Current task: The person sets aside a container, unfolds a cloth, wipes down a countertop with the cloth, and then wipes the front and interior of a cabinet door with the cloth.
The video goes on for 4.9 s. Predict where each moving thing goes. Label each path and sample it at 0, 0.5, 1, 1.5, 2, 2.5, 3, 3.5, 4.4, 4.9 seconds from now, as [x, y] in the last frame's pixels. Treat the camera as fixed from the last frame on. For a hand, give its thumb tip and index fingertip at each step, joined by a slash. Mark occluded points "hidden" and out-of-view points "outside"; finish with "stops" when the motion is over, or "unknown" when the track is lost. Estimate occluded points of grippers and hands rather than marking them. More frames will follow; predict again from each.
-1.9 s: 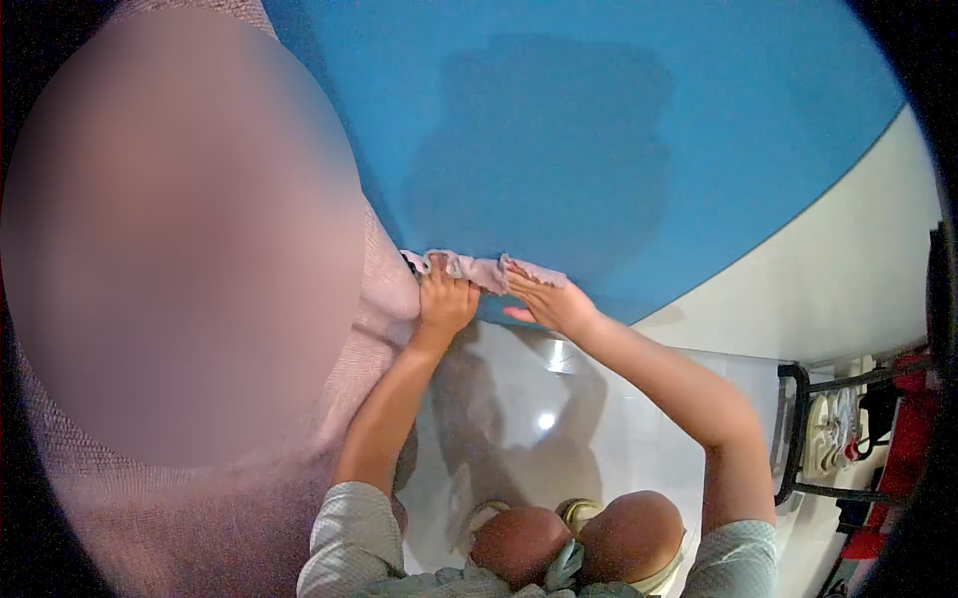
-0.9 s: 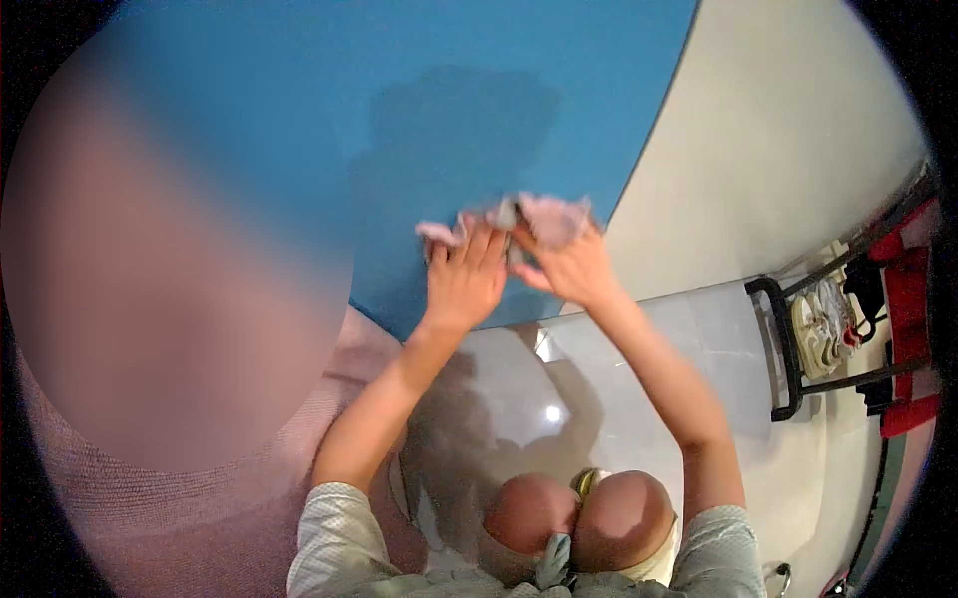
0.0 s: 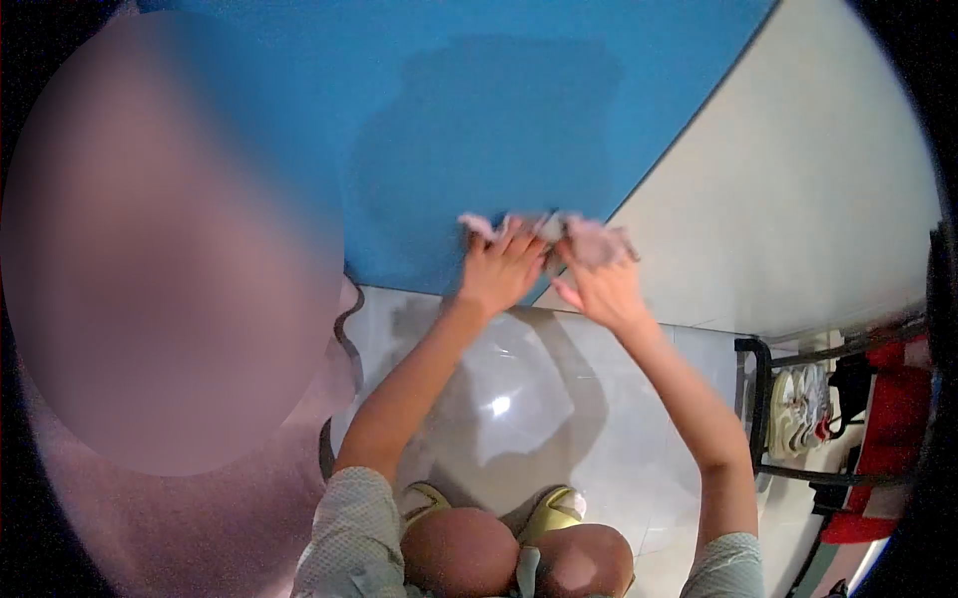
pink and gray cloth: [549, 233] [497, 273] [437, 203] [416, 249] [407, 273] [505, 286] [572, 217] outside hidden hidden
left hand: [536, 260]/[535, 231] [509, 287]/[479, 268] [447, 207]/[390, 194] [444, 252]/[397, 244] [424, 269]/[388, 263] [539, 275]/[502, 261] [581, 241]/[537, 214] [640, 66]/outside unknown
right hand: [556, 279]/[559, 240] [506, 314]/[505, 275] [440, 267]/[452, 214] [425, 297]/[415, 257] [415, 320]/[400, 275] [518, 330]/[515, 288] [572, 265]/[574, 218] [619, 41]/outside unknown

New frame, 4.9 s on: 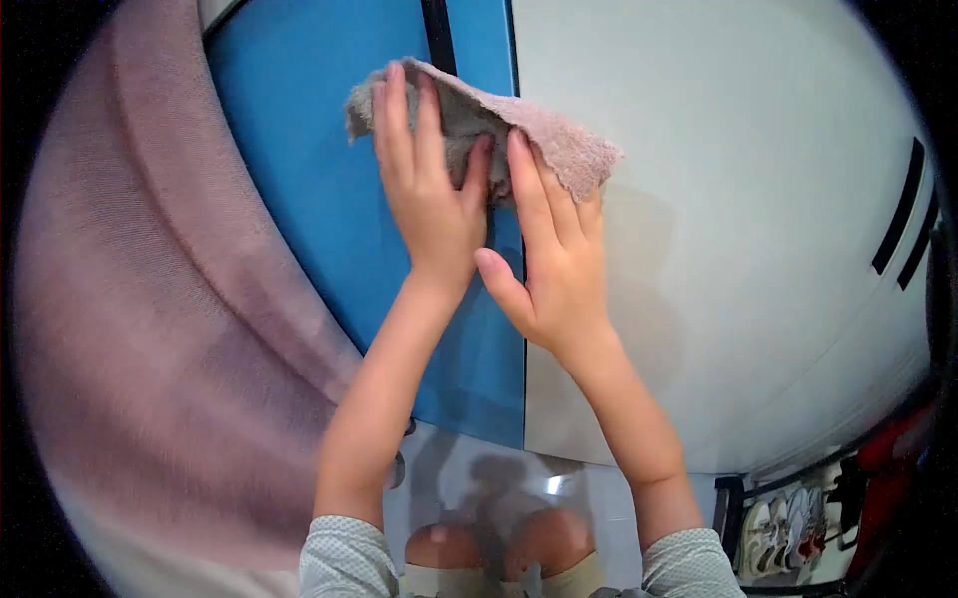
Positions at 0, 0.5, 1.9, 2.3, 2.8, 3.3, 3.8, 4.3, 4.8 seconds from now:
pink and gray cloth: [482, 132] [507, 128] hidden hidden hidden hidden [121, 95] [144, 106] [60, 168]
blue cabinet door: [382, 239] [431, 282] [162, 361] [155, 353] [139, 331] [143, 332] [153, 320] stops
left hand: [492, 141]/[431, 86] [471, 119]/[444, 126] unknown
right hand: [478, 248]/[515, 148] [474, 222]/[519, 147] unknown

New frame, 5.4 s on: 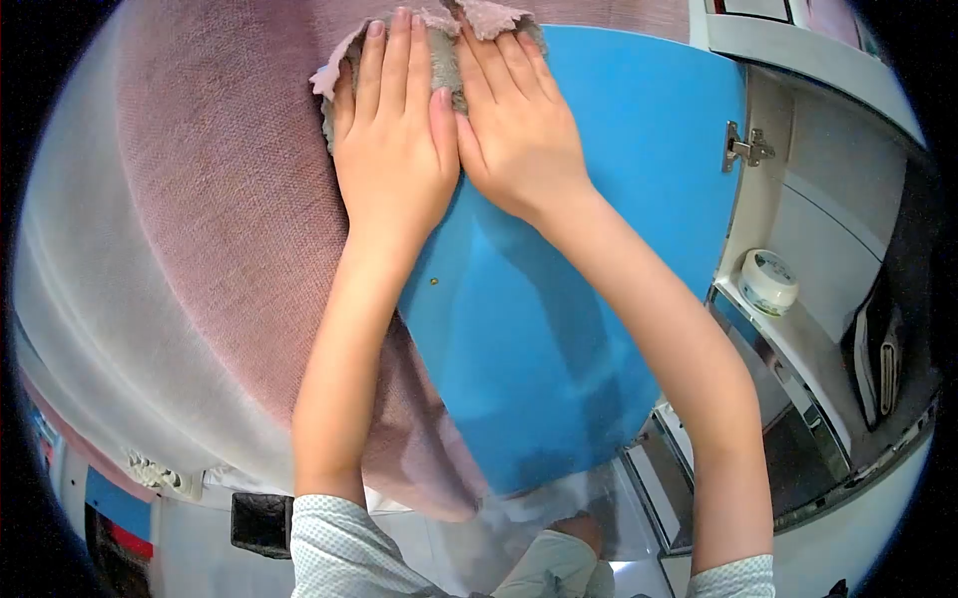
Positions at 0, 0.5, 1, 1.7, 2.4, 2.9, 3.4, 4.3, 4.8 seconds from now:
pink and gray cloth: [434, 52] [441, 256] [434, 260] [534, 194] [607, 121] [646, 253] [705, 157] [682, 263] [653, 213]
left hand: [445, 92]/[424, 24] [448, 301]/[417, 245] [450, 308]/[412, 254] [548, 240]/[521, 176] [609, 162]/[603, 100] [643, 292]/[645, 248] [704, 191]/[707, 143] [691, 312]/[693, 258] [658, 261]/[660, 203]
right hand: [450, 112]/[462, 44] [466, 314]/[461, 267] [459, 317]/[455, 274] [548, 249]/[549, 195] [607, 172]/[628, 107] [635, 293]/[651, 249] [692, 191]/[727, 152] [670, 292]/[695, 255] [641, 244]/[679, 201]

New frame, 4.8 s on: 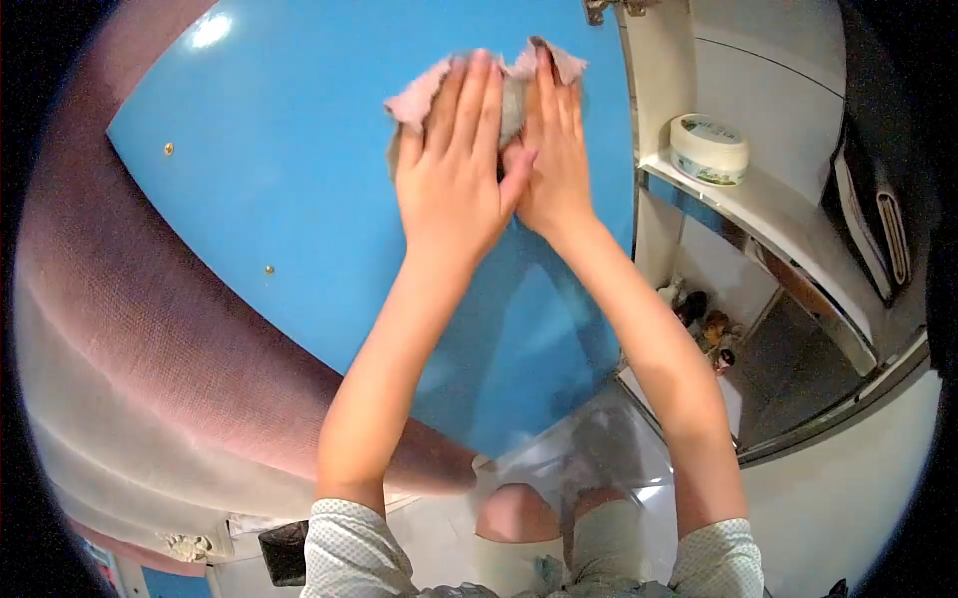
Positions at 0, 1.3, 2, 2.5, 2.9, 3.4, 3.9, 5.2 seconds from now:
pink and gray cloth: [497, 93] [396, 362] [414, 367] [409, 269] [502, 333] [499, 265] [505, 210] [601, 289]
left hand: [525, 147]/[496, 74] [424, 394]/[378, 361] [436, 401]/[402, 372] [442, 309]/[392, 268] [515, 369]/[490, 332] [525, 308]/[487, 264] [544, 268]/[495, 212] [618, 331]/[605, 290]
right hand: [504, 138]/[532, 68] [419, 386]/[406, 357] [433, 389]/[420, 358] [427, 300]/[420, 247] [500, 358]/[500, 317] [499, 297]/[501, 252] [505, 250]/[508, 196] [586, 311]/[599, 278]

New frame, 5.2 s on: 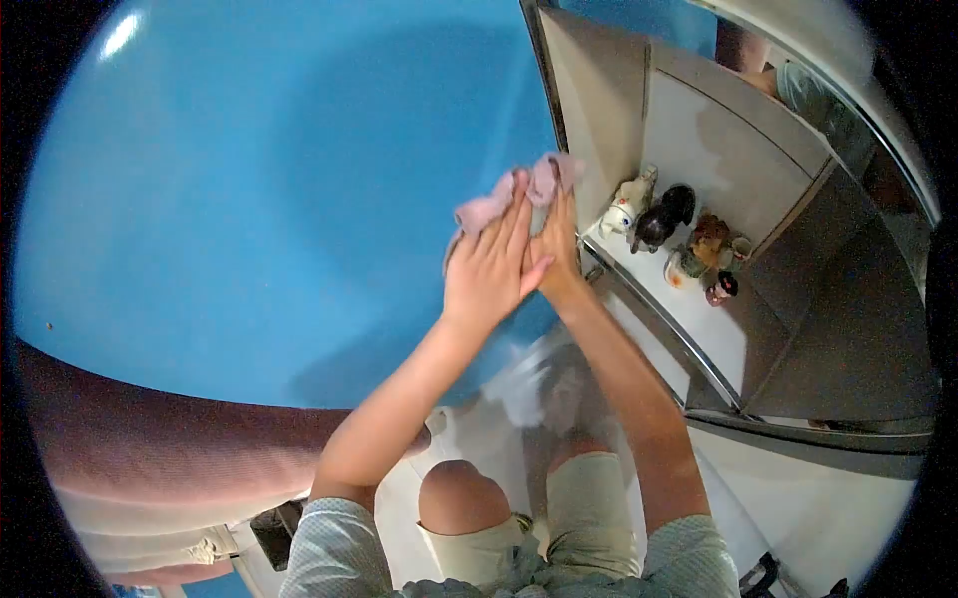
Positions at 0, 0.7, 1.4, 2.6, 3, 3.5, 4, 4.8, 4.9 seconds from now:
pink and gray cloth: [516, 191] [412, 244] [246, 310] [302, 384] [265, 387] [382, 401] [360, 339] [399, 303] [436, 298]
left hand: [550, 254]/[519, 192] [447, 308]/[397, 254] [276, 364]/[212, 320] [317, 423]/[279, 382] [282, 434]/[252, 392] [408, 415]/[371, 394] [398, 362]/[344, 347] [454, 331]/[385, 306] [476, 330]/[424, 303]
right hand: [501, 226]/[513, 175] [408, 275]/[411, 220] [279, 335]/[257, 274] [322, 406]/[293, 390] [286, 405]/[251, 396] [405, 407]/[388, 404] [390, 354]/[356, 331] [420, 319]/[393, 291] [449, 314]/[431, 284]

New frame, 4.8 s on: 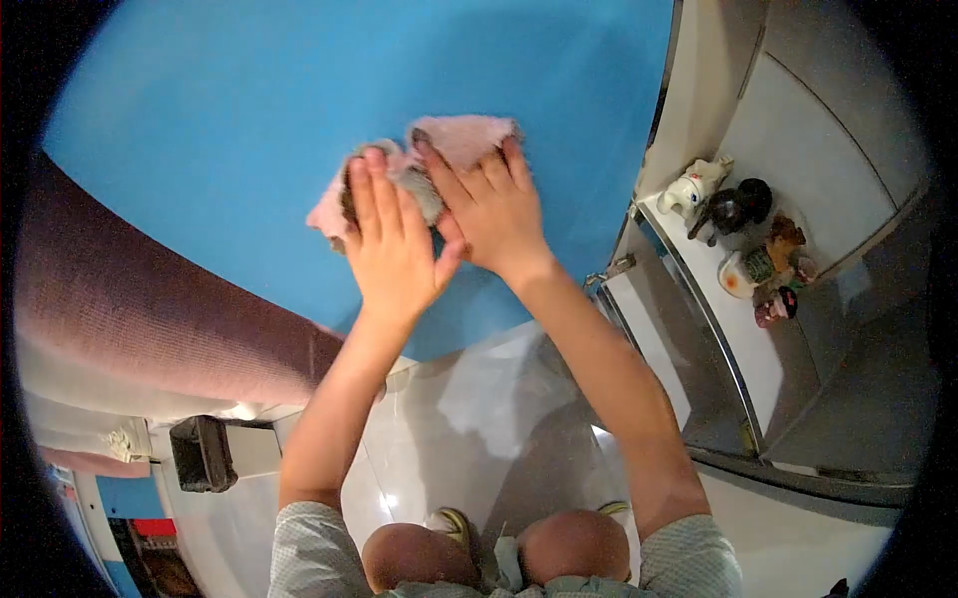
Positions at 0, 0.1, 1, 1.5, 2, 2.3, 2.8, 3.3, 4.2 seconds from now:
pink and gray cloth: [413, 172] [458, 197] [590, 158] [587, 217] [564, 259] [560, 252] [444, 278] [432, 305] [416, 348]
left hand: [470, 233]/[393, 171] [494, 253]/[441, 196] [613, 216]/[597, 144] [592, 266]/[586, 211] [565, 297]/[575, 255] [557, 300]/[558, 248] [466, 315]/[435, 283] [439, 335]/[419, 311] [446, 362]/[435, 352]
right hand: [431, 208]/[412, 149] [465, 226]/[459, 175] [561, 182]/[596, 140] [547, 241]/[586, 205] [537, 273]/[570, 246] [528, 268]/[559, 236] [450, 303]/[437, 271] [443, 329]/[427, 302] [421, 373]/[406, 347]

